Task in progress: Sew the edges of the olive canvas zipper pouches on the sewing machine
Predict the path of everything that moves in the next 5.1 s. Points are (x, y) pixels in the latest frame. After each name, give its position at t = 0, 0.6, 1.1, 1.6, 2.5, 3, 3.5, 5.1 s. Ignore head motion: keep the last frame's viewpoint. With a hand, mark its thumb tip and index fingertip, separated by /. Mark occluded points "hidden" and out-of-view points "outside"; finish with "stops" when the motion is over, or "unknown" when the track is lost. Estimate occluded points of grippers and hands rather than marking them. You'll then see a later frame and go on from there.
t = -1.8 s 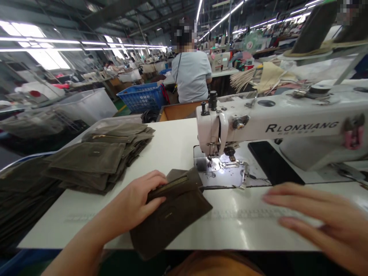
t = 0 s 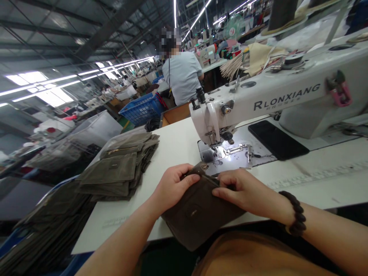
olive canvas zipper pouch: (197, 209) (198, 209) (197, 206) (195, 208) (199, 203) (195, 171) (202, 171) (201, 170)
left hand: (199, 176)/(200, 179) (202, 178)/(200, 179) (202, 170)/(200, 177) (201, 171)/(200, 179) (208, 170)/(205, 176) (204, 149)/(203, 150) (210, 149)/(213, 143) (210, 149)/(214, 148)
right hand: (213, 191)/(230, 199) (215, 192)/(231, 198) (216, 191)/(224, 195) (215, 191)/(227, 194) (227, 193)/(223, 192) (216, 162)/(216, 166) (226, 165)/(226, 169) (223, 168)/(221, 171)

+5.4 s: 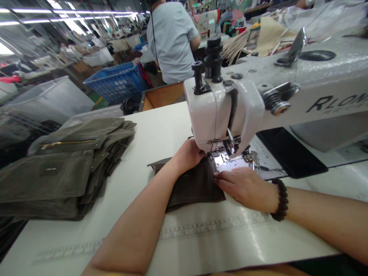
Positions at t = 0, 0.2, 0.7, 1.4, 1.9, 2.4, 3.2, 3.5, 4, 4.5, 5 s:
olive canvas zipper pouch: (190, 181) (190, 180) (189, 176) (185, 173) (183, 170) (182, 168) (182, 163) stops
metal swing-away seam guide: (253, 160) (253, 160) (253, 160) (253, 160) (253, 160) (253, 160) (253, 160) (253, 160) (235, 171) (230, 160) (228, 159)
right hand: (222, 184)/(217, 184) (222, 181)/(217, 181) (220, 176)/(216, 175) (225, 184)/(217, 179) (223, 190)/(217, 187) (225, 189)/(222, 190) (226, 184)/(220, 182) (239, 189)/(238, 188) (239, 174)/(242, 172) (230, 184)/(229, 185) (227, 164)/(229, 163)

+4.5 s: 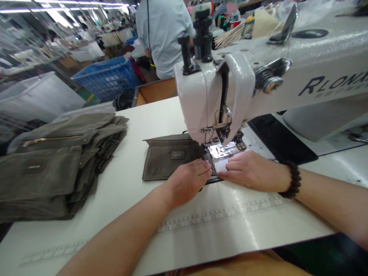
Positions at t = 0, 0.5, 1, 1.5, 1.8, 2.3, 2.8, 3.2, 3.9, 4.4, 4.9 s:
olive canvas zipper pouch: (176, 157) (176, 158) (177, 157) (175, 150) (175, 143) (174, 141) (174, 142) (174, 142) (179, 195) (198, 206) (198, 195)
left hand: (210, 177)/(213, 174) (211, 175)/(214, 173) (210, 177)/(214, 174) (207, 168)/(211, 166) (205, 159)/(208, 157) (203, 156)/(206, 153) (202, 155)/(206, 153) (202, 155)/(206, 155) (193, 169)/(199, 160) (205, 183)/(208, 165) (228, 248)/(222, 203)
right hand: (224, 176)/(224, 177) (221, 157)/(224, 155) (224, 175)/(217, 173) (223, 169)/(214, 166) (222, 167)/(213, 164) (223, 167)/(214, 163) (222, 167)/(214, 164) (223, 166)/(214, 163) (220, 168)/(212, 163) (222, 168)/(212, 164) (240, 207)/(235, 204)

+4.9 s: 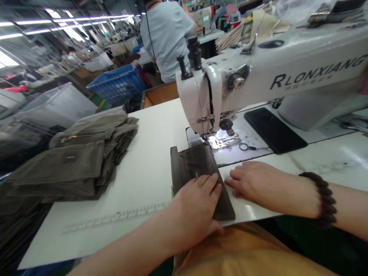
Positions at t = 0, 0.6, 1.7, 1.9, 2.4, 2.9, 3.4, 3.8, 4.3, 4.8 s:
olive canvas zipper pouch: (198, 178) (198, 182) (198, 186) (198, 186) (198, 180) (194, 171) (191, 153) (188, 142) (185, 132) (183, 130)
left hand: (223, 217)/(219, 183) (214, 217)/(222, 205) (228, 229)/(231, 214) (225, 231)/(230, 214) (217, 229)/(226, 210) (211, 212)/(220, 200) (207, 181)/(214, 174) (204, 165)/(207, 163) (200, 149)/(203, 150) (199, 147)/(202, 146)
right hand: (235, 188)/(231, 186) (240, 221)/(235, 217) (247, 235)/(239, 230) (249, 229)/(242, 224) (245, 228)/(236, 222) (233, 209)/(230, 211) (220, 177)/(221, 181) (214, 161)/(216, 164) (214, 158)/(211, 156) (213, 159)/(211, 156)

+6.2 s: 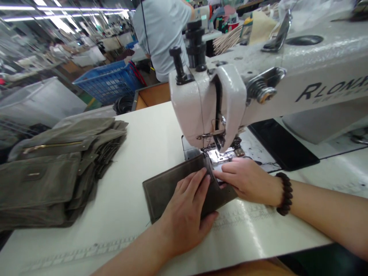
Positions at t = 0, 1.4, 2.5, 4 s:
olive canvas zipper pouch: (187, 193) (178, 184) (176, 157) (176, 157)
left hand: (211, 211)/(210, 178) (211, 196)/(216, 182) (198, 163)/(206, 162) (202, 164)/(203, 165)
right hand: (223, 181)/(215, 176) (233, 190)/(219, 182) (221, 162)/(220, 161) (222, 162)/(212, 158)

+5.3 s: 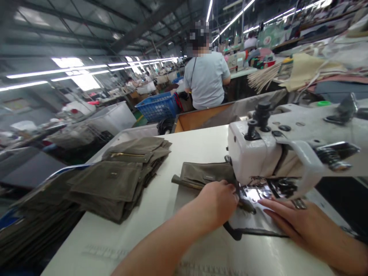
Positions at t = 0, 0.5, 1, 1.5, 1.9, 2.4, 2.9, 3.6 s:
olive canvas zipper pouch: (207, 178) (194, 130) (194, 136) stops
olive canvas zipper pouch: (108, 179) (108, 179) (109, 183) (103, 190) outside outside outside outside
left hand: (232, 200)/(232, 201) (196, 140)/(203, 132) (127, 204)/(130, 172) (92, 198)/(111, 183) outside unknown

